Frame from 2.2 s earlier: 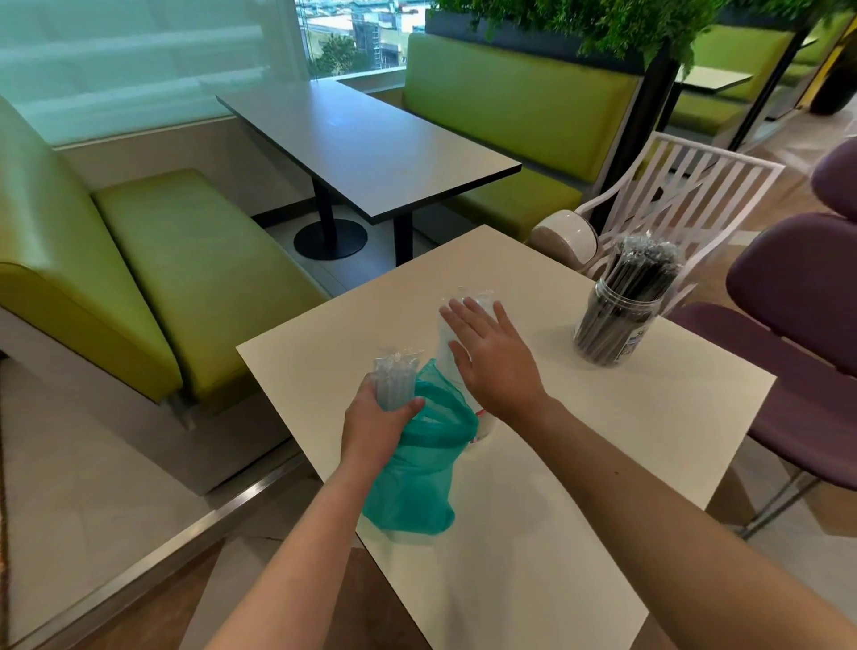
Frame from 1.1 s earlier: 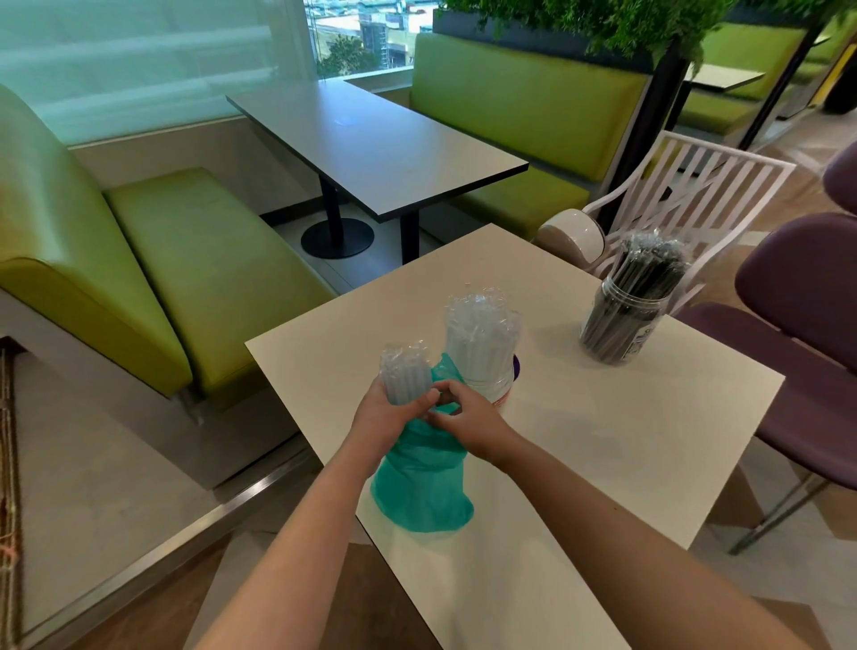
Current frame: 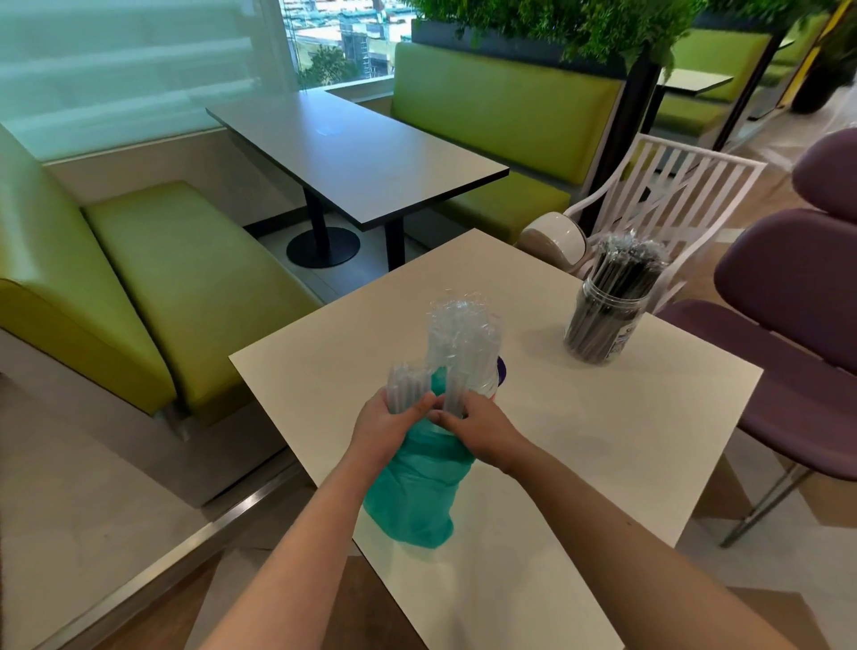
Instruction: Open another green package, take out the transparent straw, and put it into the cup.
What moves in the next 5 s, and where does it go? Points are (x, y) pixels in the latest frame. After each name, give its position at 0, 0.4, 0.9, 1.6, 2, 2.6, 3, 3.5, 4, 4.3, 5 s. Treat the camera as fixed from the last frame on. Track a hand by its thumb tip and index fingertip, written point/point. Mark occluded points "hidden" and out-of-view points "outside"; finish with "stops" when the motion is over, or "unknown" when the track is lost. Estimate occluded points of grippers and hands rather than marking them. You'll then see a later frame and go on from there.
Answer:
green plastic bag: (418, 480) (427, 471) (439, 474) (436, 472) stops
bunch of transparent straws: (455, 379) (508, 336) (515, 293) (485, 294) (491, 319) (488, 332) hidden hidden hidden hidden hidden
bunch of transparent straws: (407, 389) (415, 377) (425, 367) (427, 366) (426, 365) (426, 367) (426, 366) (425, 366) (426, 366) (424, 365) (419, 365)
left hand: (436, 394)/(421, 392) (437, 380)/(412, 374) (451, 367)/(416, 359) (453, 368)/(420, 356) (453, 368)/(421, 356) (452, 368)/(420, 355) (453, 368)/(417, 356) (452, 368)/(419, 356) (452, 367)/(421, 358) stops
right hand: (428, 407)/(432, 401) (499, 295)/(497, 299) (503, 262)/(510, 260) (470, 279)/(466, 271) (474, 321)/(497, 288) (479, 341)/(477, 314) (461, 304)/(471, 236) (489, 336)/(487, 317) (447, 334)/(460, 293) (452, 349)/(442, 311) (473, 350)/(477, 304)

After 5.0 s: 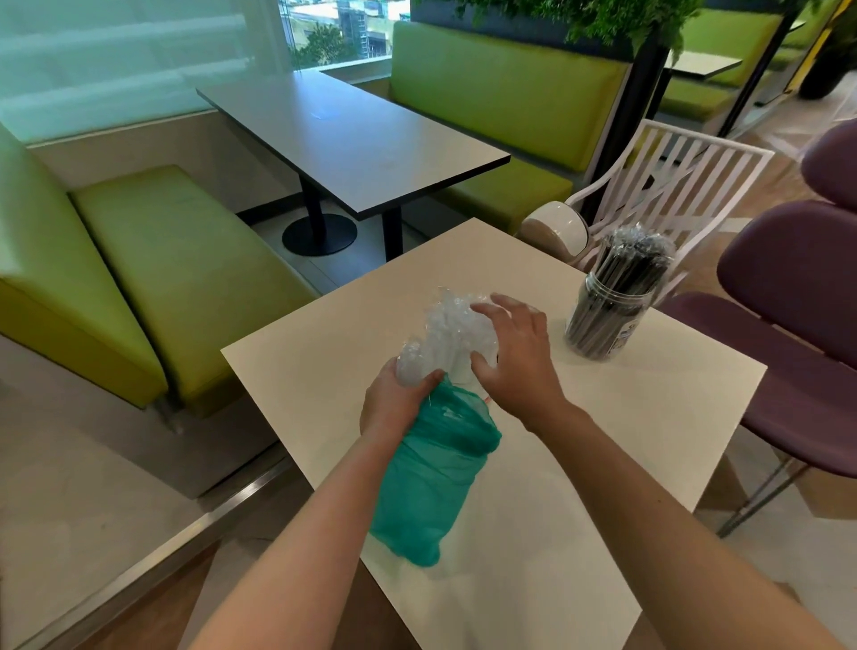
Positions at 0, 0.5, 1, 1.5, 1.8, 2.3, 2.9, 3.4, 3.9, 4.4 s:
green plastic bag: (431, 469) (433, 476) (437, 494) (425, 474) (426, 493) (427, 480) (425, 476) (425, 476) (423, 472) (419, 478)
bunch of transparent straws: hidden hidden (454, 393) (472, 379) (488, 366) (498, 302) (477, 338) hidden hidden hidden
bunch of transparent straws: (415, 365) (413, 376) (412, 389) (406, 380) (419, 381) (424, 367) (424, 362) (423, 363) (420, 362) (402, 363)
left hand: (446, 367)/(415, 362) (454, 385)/(440, 382) (450, 404)/(449, 394) (441, 386)/(428, 391) (435, 384)/(419, 404) (446, 367)/(415, 351) (446, 364)/(416, 352) (448, 362)/(413, 352) (442, 365)/(417, 352) (441, 369)/(426, 379)
right hand: (472, 350)/(476, 302) (432, 422)/(435, 390) (425, 425)/(436, 400) (452, 390)/(450, 395) (475, 349)/(467, 353) (486, 283)/(485, 269) (458, 360)/(470, 339) (472, 370)/(456, 326) (477, 358)/(473, 334) (419, 409)/(429, 390)

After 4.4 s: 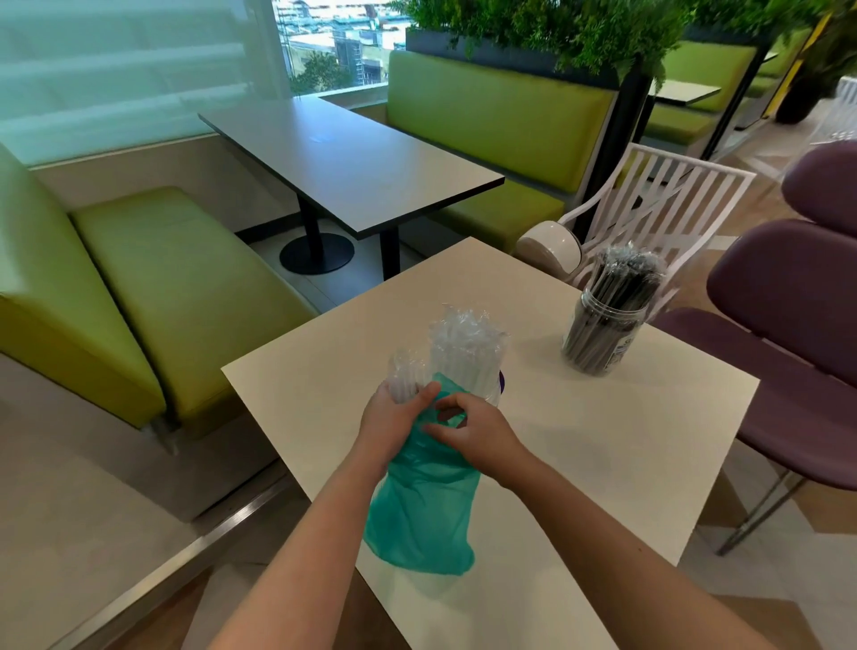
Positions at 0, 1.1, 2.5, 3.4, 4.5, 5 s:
green plastic bag: (424, 493) (419, 492) (425, 497) (425, 498) (433, 519) (421, 495)
bunch of transparent straws: hidden (475, 387) (469, 346) hidden hidden hidden
bunch of transparent straws: (406, 378) (398, 380) (428, 380) (427, 381) (401, 384) (450, 384)
left hand: (444, 384)/(430, 394) (424, 380)/(422, 398) (455, 390)/(415, 366) (458, 390)/(415, 366) (440, 388)/(446, 410) (420, 421)/(425, 390)
right hand: (424, 424)/(433, 405) (464, 371)/(459, 373) (461, 324)/(473, 273) (473, 354)/(467, 324) (407, 430)/(415, 434) (433, 391)/(432, 389)

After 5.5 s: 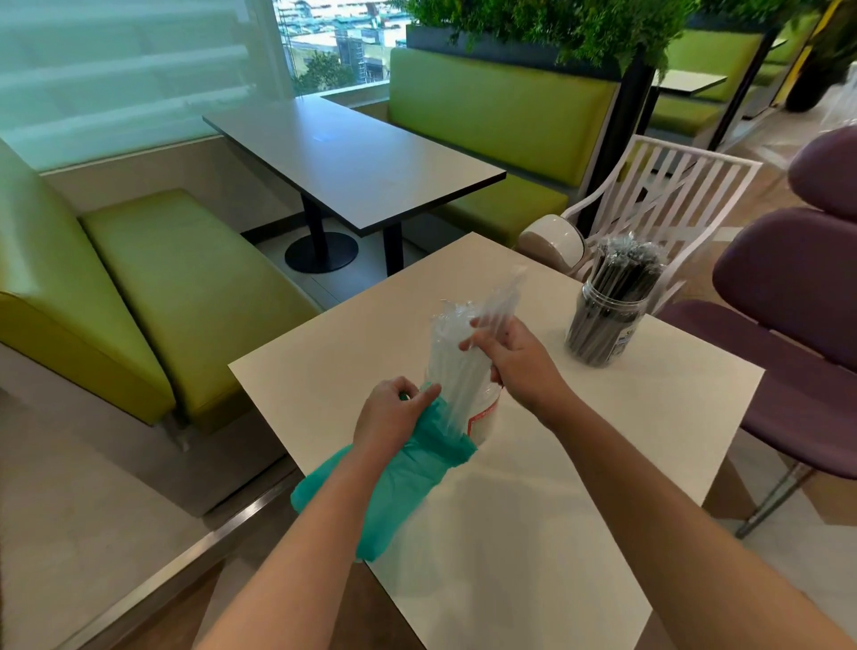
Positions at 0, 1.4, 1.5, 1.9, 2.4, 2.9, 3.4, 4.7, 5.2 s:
green plastic bag: (399, 480) (391, 460) (391, 461) (392, 460) (399, 453) (398, 455) (398, 467) (440, 505) (442, 473)
left hand: (439, 382)/(419, 404) (450, 377)/(428, 353) (450, 379)/(426, 354) (455, 378)/(427, 355) (466, 387)/(426, 344) (466, 387)/(426, 348) (454, 386)/(420, 385) (444, 483)/(431, 471) (437, 452)/(429, 444)
right hand: (478, 326)/(471, 320) (451, 355)/(469, 327) (448, 336)/(466, 306) (467, 352)/(473, 311) (432, 337)/(448, 301) (458, 351)/(458, 309) (474, 378)/(477, 357) (475, 454)/(465, 404) (486, 451)/(517, 409)

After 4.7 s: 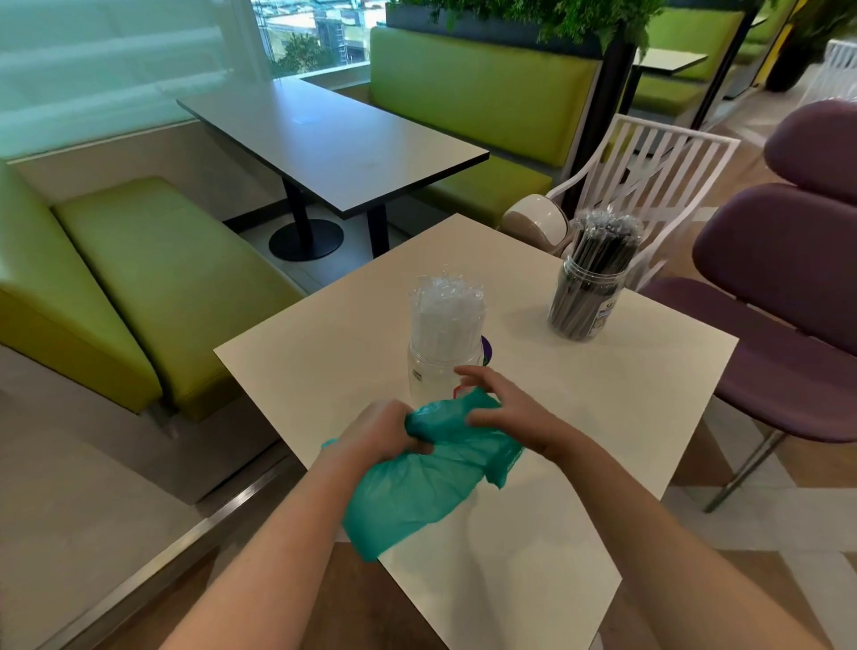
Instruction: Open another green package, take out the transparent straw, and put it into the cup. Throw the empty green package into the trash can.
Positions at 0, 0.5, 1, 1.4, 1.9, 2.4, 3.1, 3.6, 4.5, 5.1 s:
green plastic bag: (426, 472) (428, 442) (434, 436) (450, 473) (459, 444) (461, 450) (528, 445) (621, 432) (765, 348) (683, 246)
left hand: (430, 452)/(417, 442) (422, 423)/(415, 416) (415, 436)/(409, 402) (387, 438)/(431, 439) (440, 402)/(441, 398) (433, 429)/(427, 414) (521, 432)/(505, 400) (597, 418)/(602, 415) (749, 348)/(731, 342) (674, 237)/(651, 241)
right hand: (458, 421)/(449, 375) (469, 418)/(500, 380) (541, 395)/(528, 385) (473, 405)/(472, 396) (476, 411)/(482, 412) (450, 391)/(466, 403) (526, 406)/(516, 394) (630, 437)/(620, 407) (781, 343)/(788, 325) (696, 237)/(696, 226)

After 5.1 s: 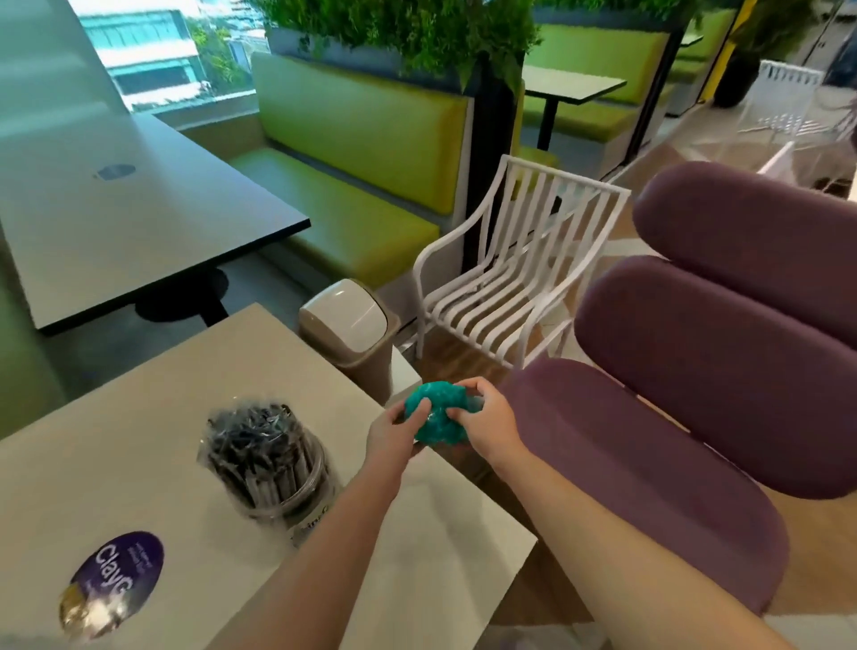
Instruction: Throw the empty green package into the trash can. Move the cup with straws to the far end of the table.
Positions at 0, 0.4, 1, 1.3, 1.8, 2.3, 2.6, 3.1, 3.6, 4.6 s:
green plastic bag: (439, 413) (416, 351) (370, 318) (359, 326) hidden hidden hidden hidden hidden hidden
white swing lid of trash can: (347, 316) (347, 316) (347, 316) (332, 296) (340, 308) (350, 317) stops
clear jar of black straws: (272, 473) (272, 473) (272, 473) (272, 473) (272, 473) (272, 473) (272, 473) (272, 473) (285, 479) (250, 491)
left hand: (422, 402)/(409, 394) (394, 345)/(389, 349) (344, 332)/(311, 329) (342, 339)/(312, 321) (344, 342)/(316, 323) (355, 344)/(353, 342) (378, 392)/(379, 391) (346, 517)/(336, 518) (301, 499)/(207, 507) (276, 517)/(191, 490)
right hand: (453, 402)/(456, 383) (429, 342)/(424, 328) (376, 311)/(373, 301) (362, 318)/(362, 309) (360, 337)/(354, 339) (383, 344)/(377, 346) (398, 390)/(401, 396) (378, 480)/(380, 490) (321, 474)/(322, 447) (283, 441)/(273, 446)

